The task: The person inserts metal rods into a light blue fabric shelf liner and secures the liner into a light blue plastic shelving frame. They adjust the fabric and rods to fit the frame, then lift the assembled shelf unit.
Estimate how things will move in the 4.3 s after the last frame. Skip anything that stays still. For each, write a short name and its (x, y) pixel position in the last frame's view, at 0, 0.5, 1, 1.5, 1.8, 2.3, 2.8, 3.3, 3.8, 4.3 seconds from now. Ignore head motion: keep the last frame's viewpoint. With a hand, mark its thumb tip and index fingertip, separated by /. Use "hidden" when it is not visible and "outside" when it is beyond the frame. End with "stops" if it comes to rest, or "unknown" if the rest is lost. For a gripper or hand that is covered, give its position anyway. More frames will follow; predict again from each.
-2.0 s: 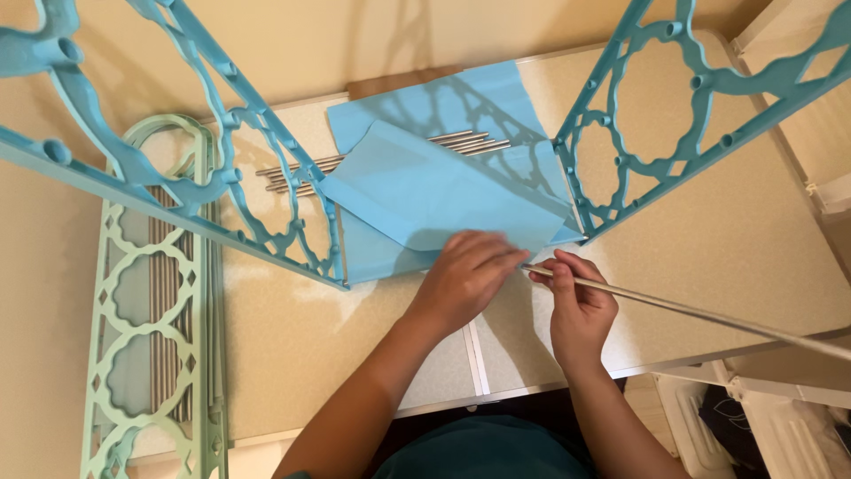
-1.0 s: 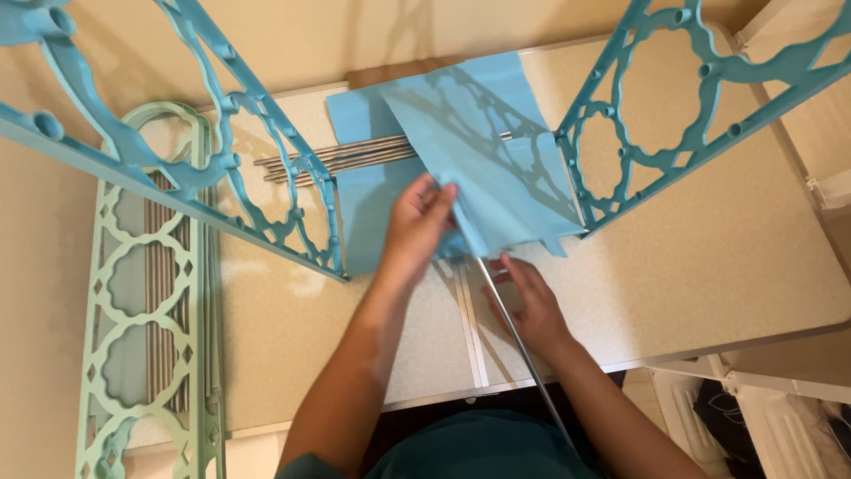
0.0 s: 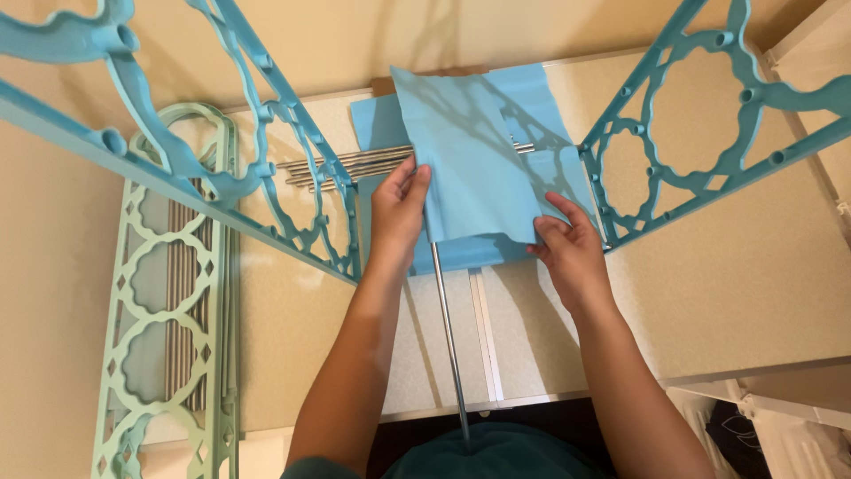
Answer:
light blue fabric shelf liner: (476, 160) (483, 148) (475, 159) (471, 187) (489, 179) (485, 205) (487, 231) (490, 158) (547, 54) (530, 67)
silver metal rod: (444, 303) (445, 292) (445, 302) (442, 300) (445, 300) (450, 345) (452, 375) (430, 312) (438, 212) (448, 98)
left hand: (427, 168)/(424, 154) (433, 169)/(417, 146) (431, 189)/(423, 172) (434, 225)/(424, 203) (441, 228)/(431, 206) (447, 273)/(436, 250) (446, 303)/(445, 283) (436, 245)/(419, 212) (443, 165)/(439, 130) (446, 187)/(449, 175)
right hand: (540, 221)/(545, 196) (559, 182)/(573, 148) (544, 187)/(554, 163) (532, 254)/(537, 226) (555, 215)/(564, 185) (539, 236)/(542, 214) (536, 258)/(534, 244) (540, 216)/(545, 196) (565, 150)/(574, 131) (546, 169)/(549, 153)

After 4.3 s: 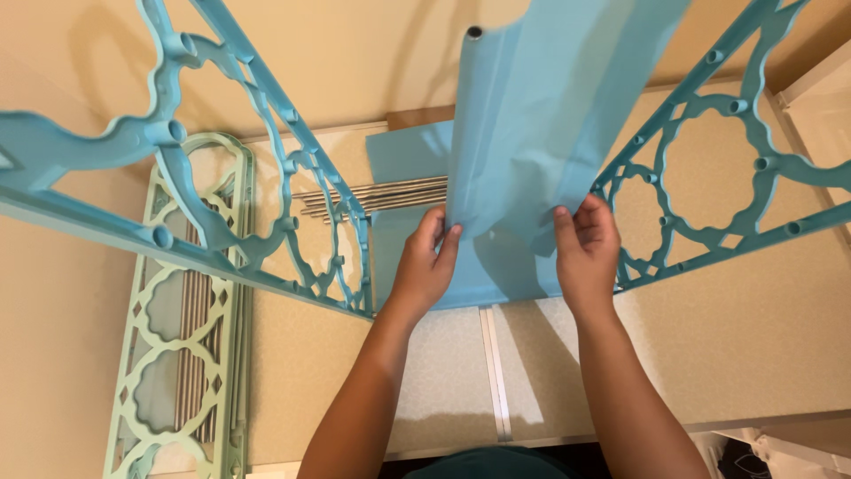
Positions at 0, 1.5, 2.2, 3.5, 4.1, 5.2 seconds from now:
light blue fabric shelf liner: (545, 113) (492, 301) (489, 303) (455, 249) stops
silver metal rod: (463, 140) (442, 273) (449, 273) (404, 257) stops
left hand: (460, 226)/(462, 213) (435, 337)/(435, 293) (441, 328)/(439, 296) (435, 305)/(413, 273) unknown
right hand: (560, 211)/(563, 195) (504, 181)/(515, 143) (492, 172)/(498, 143) (518, 183)/(522, 165) (523, 179)/(526, 174) (539, 164)/(538, 156)

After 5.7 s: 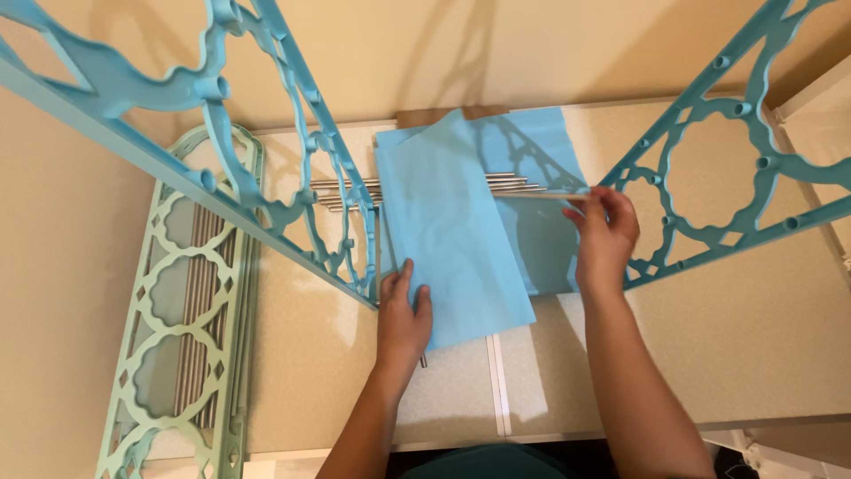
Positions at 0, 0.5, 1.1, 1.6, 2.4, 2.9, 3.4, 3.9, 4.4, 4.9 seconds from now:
light blue fabric shelf liner: (449, 233) (443, 234) (443, 235) (443, 235) (435, 212) (433, 207) (435, 208) (433, 209) (433, 203) (432, 201)
silver metal rod: (400, 253) (392, 253) (408, 231) stops
silver metal rod: (503, 194) (517, 242) (513, 254) (513, 259) (555, 235) (551, 244) (536, 250) (536, 246) (544, 249) (555, 247)
left hand: (424, 288)/(408, 262) (435, 294)/(403, 260) (453, 299)/(429, 259) (506, 340)/(521, 310) (504, 288)/(511, 265) (513, 281)/(507, 256) (518, 288)/(524, 264) (514, 283)/(529, 255) (518, 278)/(525, 258) (518, 270)/(522, 252)
right hand: (593, 196)/(594, 191) (621, 311)/(636, 311) (579, 327)/(589, 303) (550, 299)/(557, 279) (594, 326)/(595, 308) (580, 325)/(581, 311) (576, 327)/(573, 316) (580, 321)/(575, 314) (587, 330)/(580, 325) (593, 333)/(585, 325)

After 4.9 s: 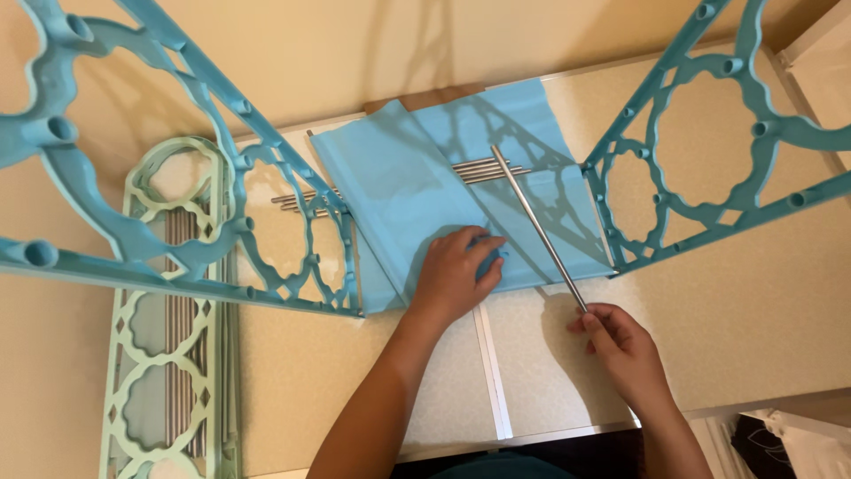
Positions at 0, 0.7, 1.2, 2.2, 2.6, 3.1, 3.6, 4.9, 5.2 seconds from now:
silver metal rod: (540, 230) (581, 274) (678, 332) (681, 341) (627, 326) (595, 305) (584, 294) (539, 272) (520, 257)
left hand: (498, 263)/(502, 243) (493, 260)/(495, 241) (495, 244)/(494, 228) (499, 244)/(502, 223) (503, 253)/(509, 224) (510, 257)/(510, 228) (513, 260)/(512, 228) (509, 258)/(515, 228) (505, 259)/(514, 230)
right hand: (587, 318)/(579, 310) (598, 316)/(583, 300) (722, 357)/(690, 345) (723, 359)/(690, 350) (647, 341)/(627, 323) (594, 317)/(572, 305) (668, 328)/(666, 314) (656, 329)/(634, 327) (610, 300)/(593, 300)

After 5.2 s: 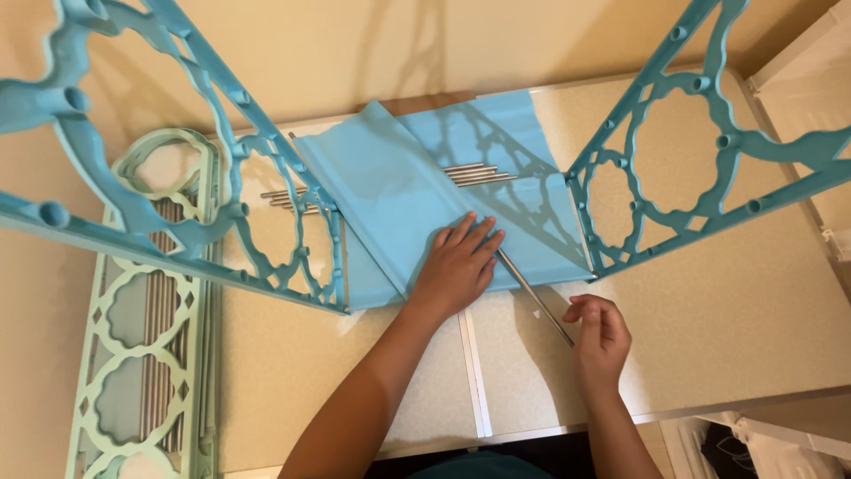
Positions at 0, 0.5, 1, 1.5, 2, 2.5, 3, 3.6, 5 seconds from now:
light blue fabric shelf liner: (391, 200) (394, 202) (397, 205) (413, 204) (413, 200) (412, 202) (410, 203) (411, 207) (443, 217)
silver metal rod: (359, 229) (359, 229) (359, 229) (359, 229) (359, 229) (359, 229) (359, 229) (359, 229) (397, 245)
silver metal rod: (505, 259) (502, 253) (506, 262) (521, 272) (519, 276) (519, 273) (519, 275) (521, 271) hidden
left hand: (491, 261)/(500, 233) (484, 263)/(486, 230) (488, 284)/(484, 243) (496, 294)/(493, 253) (490, 281)/(487, 243) (489, 283)/(486, 246) (489, 283)/(486, 246) (477, 274)/(481, 255) (447, 331)/(461, 308)
right hand: (590, 303)/(574, 303) (573, 319)/(563, 307) (554, 314)/(549, 298) (544, 284)/(540, 272) (561, 348)/(555, 321) (538, 303)/(534, 287) (527, 292)/(528, 279) (522, 288)/(528, 272) (502, 302)/(503, 311)

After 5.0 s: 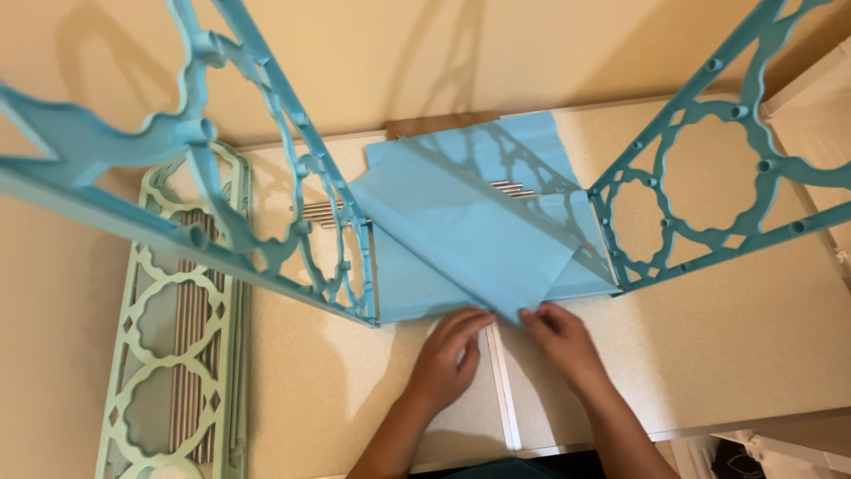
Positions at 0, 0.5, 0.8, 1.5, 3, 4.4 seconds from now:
light blue fabric shelf liner: (465, 229) (492, 225) (482, 226) (480, 218) (500, 290) (489, 253)
silver metal rod: (432, 255) (471, 265) (448, 266) (459, 255) (509, 322) (491, 279)
silver metal rod: hidden (512, 181) (500, 182) (495, 184) (586, 229) (332, 229)
left hand: (473, 341)/(488, 319) (371, 338)/(380, 340) (335, 325)/(342, 316) (368, 318)/(355, 302) (402, 345)/(400, 327) (355, 254)/(359, 225)
right hand: (524, 314)/(524, 323) (595, 295)/(600, 285) (539, 305)/(549, 288) (439, 237)/(428, 220) (494, 338)/(485, 324) (631, 261)/(619, 257)

